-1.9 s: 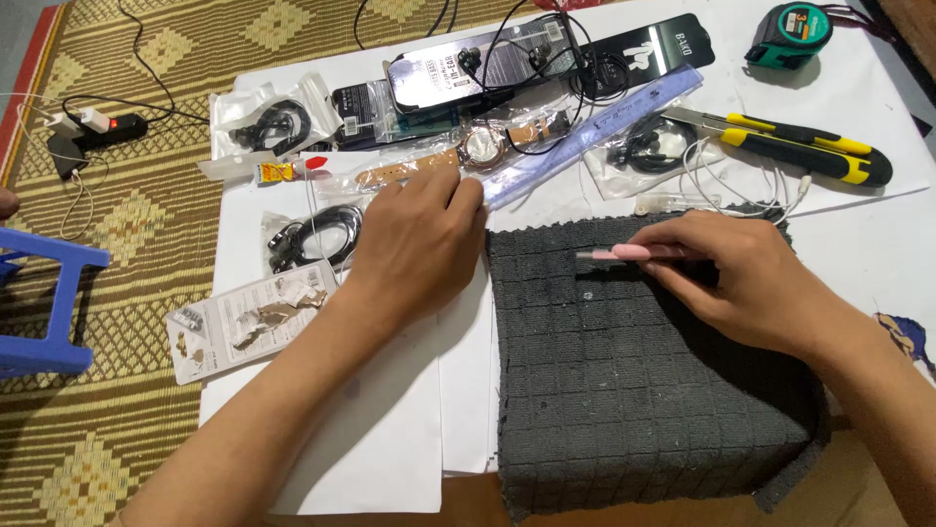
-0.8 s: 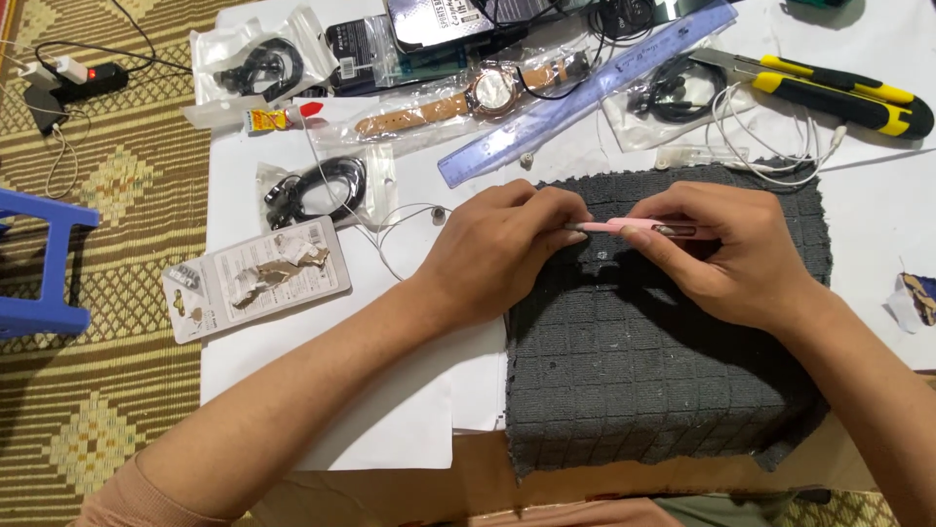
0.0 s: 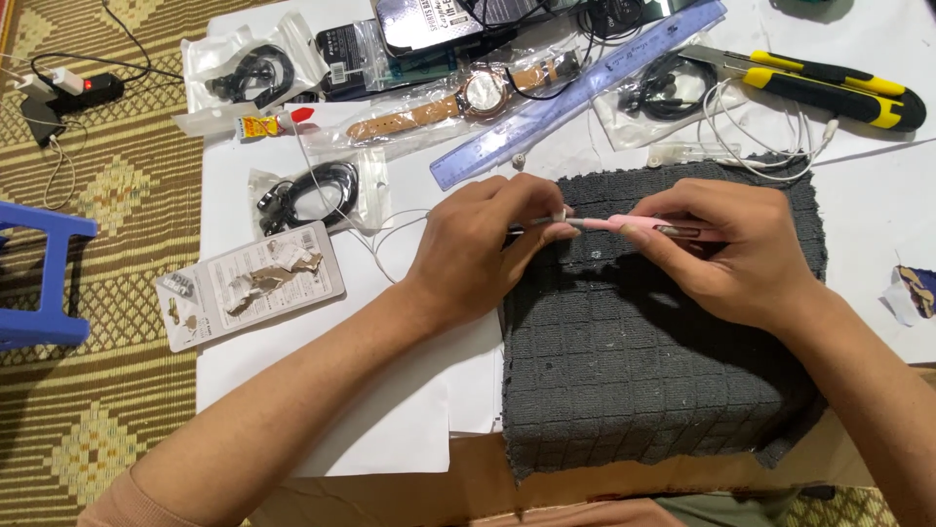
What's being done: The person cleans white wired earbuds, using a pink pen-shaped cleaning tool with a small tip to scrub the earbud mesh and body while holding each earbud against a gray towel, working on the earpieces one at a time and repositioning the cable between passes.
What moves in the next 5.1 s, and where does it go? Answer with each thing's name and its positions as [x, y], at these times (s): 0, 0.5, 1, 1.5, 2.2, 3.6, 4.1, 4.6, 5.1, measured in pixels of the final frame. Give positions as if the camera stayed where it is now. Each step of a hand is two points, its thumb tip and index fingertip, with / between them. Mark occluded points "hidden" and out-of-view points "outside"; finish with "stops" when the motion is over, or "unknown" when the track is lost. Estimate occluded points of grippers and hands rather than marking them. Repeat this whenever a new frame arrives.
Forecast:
pink pen-shaped cleaning tool: [643, 225] [630, 236] [640, 236] [628, 207] [616, 241] [601, 227] [603, 226] [580, 230] [583, 228]
white wired earbuds: [560, 217] [567, 228] [567, 226] [553, 206] [539, 232] [534, 223] [546, 227] [517, 206] [521, 211]
left hand: [570, 227]/[553, 212] [573, 241]/[575, 220] [570, 231]/[575, 223] [563, 211]/[562, 206] [553, 237]/[553, 237] [543, 230]/[546, 222] [541, 235]/[552, 223] [530, 211]/[534, 188] [529, 226]/[531, 211]
right hand: [634, 232]/[631, 220] [631, 232]/[634, 248] [618, 244]/[624, 225] [565, 484]/[538, 418] [562, 400]/[534, 380] [667, 161]/[676, 148] [653, 156]/[670, 145] [592, 167]/[573, 180] [593, 191]/[581, 179]

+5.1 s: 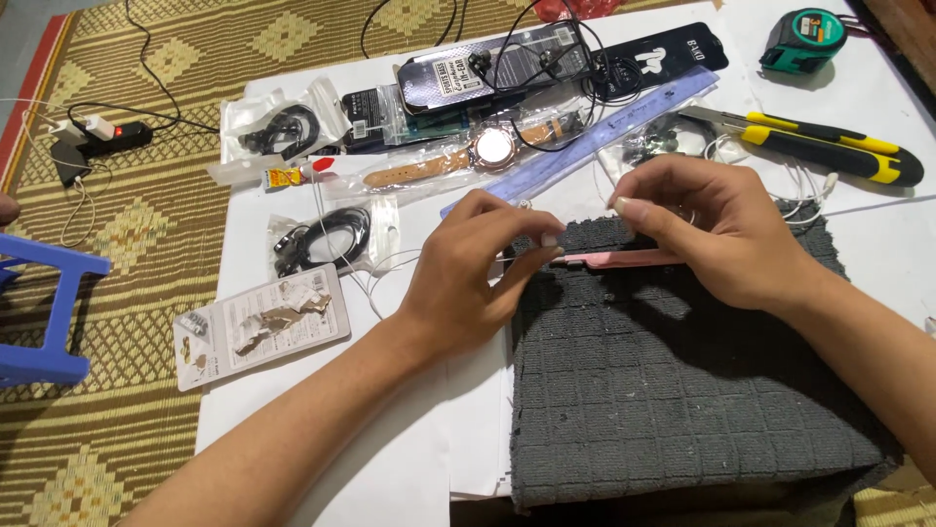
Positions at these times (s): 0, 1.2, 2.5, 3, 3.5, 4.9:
pink pen-shaped cleaning tool: [620, 259] [623, 260] [622, 253] [624, 254] [619, 237] [625, 236]
left hand: [557, 258]/[560, 240] [554, 259]/[555, 236] [553, 256]/[550, 236] [543, 257]/[552, 242] [543, 240]/[553, 213] [558, 256]/[560, 239]
right hand: [627, 221]/[612, 208] [663, 209]/[651, 199] [676, 182]/[646, 166] [637, 206]/[639, 171] [605, 250]/[617, 230] [607, 251]/[618, 228]

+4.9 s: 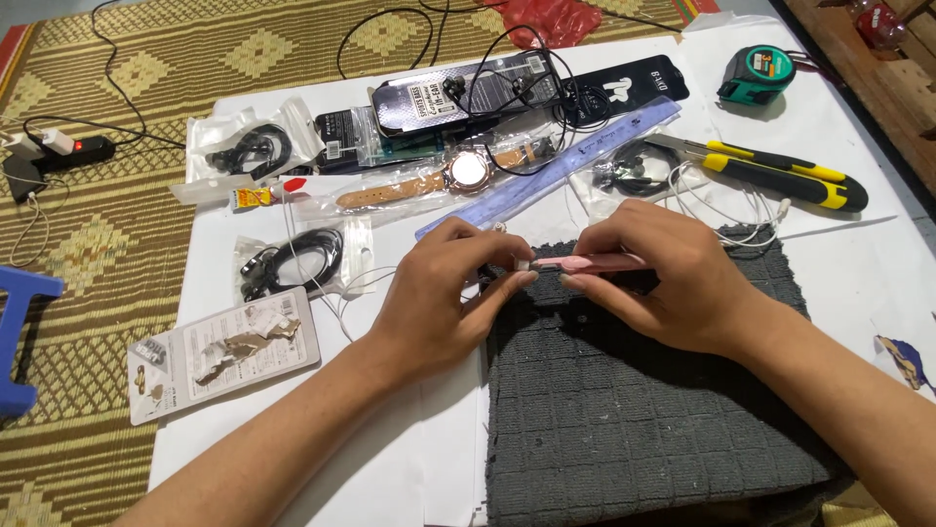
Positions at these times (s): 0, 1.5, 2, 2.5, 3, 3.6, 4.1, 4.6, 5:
left hand: [528, 282]/[531, 264] [530, 283]/[533, 261] [528, 283]/[528, 205] [527, 277]/[530, 209] [530, 285]/[535, 261] stops
right hand: [576, 277]/[586, 256] [575, 288]/[584, 271] [581, 279]/[585, 268] [578, 285]/[580, 265] [581, 273]/[575, 271] [576, 272]/[592, 262] [581, 270]/[593, 263] [584, 272]/[595, 277] [584, 273]/[592, 274]

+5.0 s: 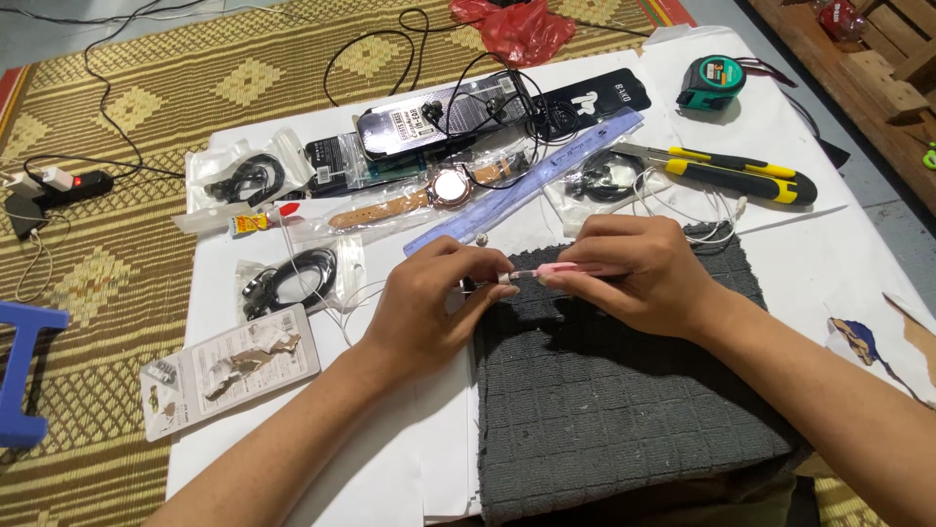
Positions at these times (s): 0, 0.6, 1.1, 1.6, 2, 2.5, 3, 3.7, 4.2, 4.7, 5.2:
white wired earbuds: [505, 277] [501, 275] [502, 275] [503, 273] [501, 264] [512, 265] [516, 270] [519, 287] [513, 282] [514, 283] [518, 292]
left hand: [504, 281]/[506, 264] [507, 279]/[510, 264] [503, 281]/[510, 265] [506, 278]/[513, 264] [501, 268]/[507, 246] [506, 260]/[511, 263] [510, 273]/[514, 275] [510, 286]/[520, 289] [509, 281]/[504, 258] [507, 280]/[504, 250] [512, 298]/[509, 290]
right hand: [550, 275]/[558, 276] [548, 271]/[555, 275] [545, 276]/[555, 267] [546, 268]/[559, 267] [549, 269]/[565, 259] [549, 270]/[560, 263] [551, 269]/[564, 265] [544, 278]/[553, 273] [545, 276]/[553, 264] [548, 277]/[560, 268] [563, 287]/[590, 283]

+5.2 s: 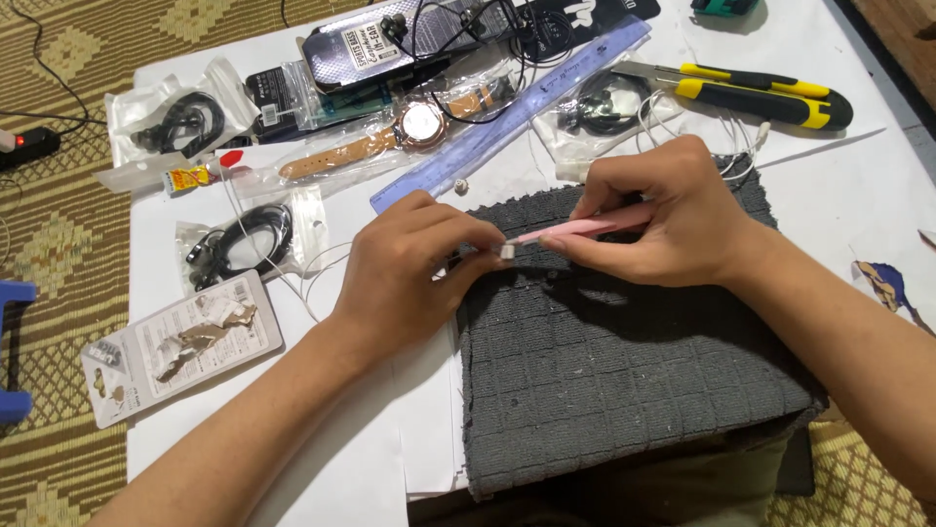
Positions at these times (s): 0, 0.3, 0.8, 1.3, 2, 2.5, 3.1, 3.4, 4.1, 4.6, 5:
pink pen-shaped cleaning tool: [582, 225] [589, 225] [591, 228] [587, 218] [576, 224] [579, 217] [575, 219] [555, 210] [536, 225] [529, 243] [528, 247]
white wired earbuds: [506, 252] [513, 262] [509, 262] [502, 240] [497, 234] [500, 238] [497, 243] [492, 246] [487, 247] [487, 235] [489, 238]
left hand: [499, 259]/[495, 250] [501, 267]/[504, 260] [504, 263]/[488, 256] [504, 250]/[493, 245] [493, 243]/[492, 241] [506, 276]/[497, 247] [494, 253]/[494, 237] [495, 252]/[487, 244] [493, 253]/[489, 236] stops
right hand: [557, 244]/[589, 238] [560, 245]/[585, 237] [559, 251]/[587, 244] [556, 238]/[580, 228] [543, 245]/[550, 237] [552, 231]/[555, 235] [550, 236]/[557, 235] [540, 216]/[532, 216] [540, 245]/[514, 218] [535, 258]/[513, 246] [534, 262]/[510, 244]

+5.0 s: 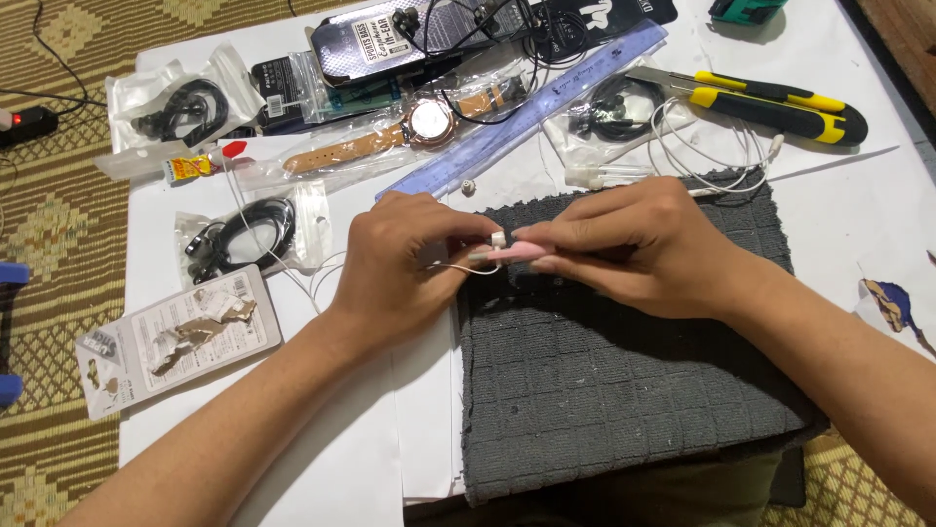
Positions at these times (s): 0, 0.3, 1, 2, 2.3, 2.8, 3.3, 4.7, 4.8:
pink pen-shaped cleaning tool: [538, 252] [541, 236] [535, 245] [540, 247] [541, 255] [547, 235] [544, 248] [558, 253] [561, 249]
white wired earbuds: [499, 242] [501, 256] [498, 242] [496, 243] [501, 246] [499, 258] [500, 246] [496, 264] [496, 260]
left hand: [493, 252]/[497, 238] [499, 261]/[502, 244] [499, 256]/[500, 252] [490, 255]/[494, 254] [497, 259]/[497, 253] [494, 264]/[500, 250] [495, 259]/[501, 256] [490, 275]/[505, 256] [492, 272]/[506, 253]
right hand: [543, 268]/[520, 248] [547, 253]/[521, 231] [543, 261]/[517, 243] [539, 265]/[524, 254] [545, 275]/[524, 257] [546, 254]/[529, 237] [544, 265]/[528, 251] [531, 263]/[583, 265] [531, 258]/[582, 264]

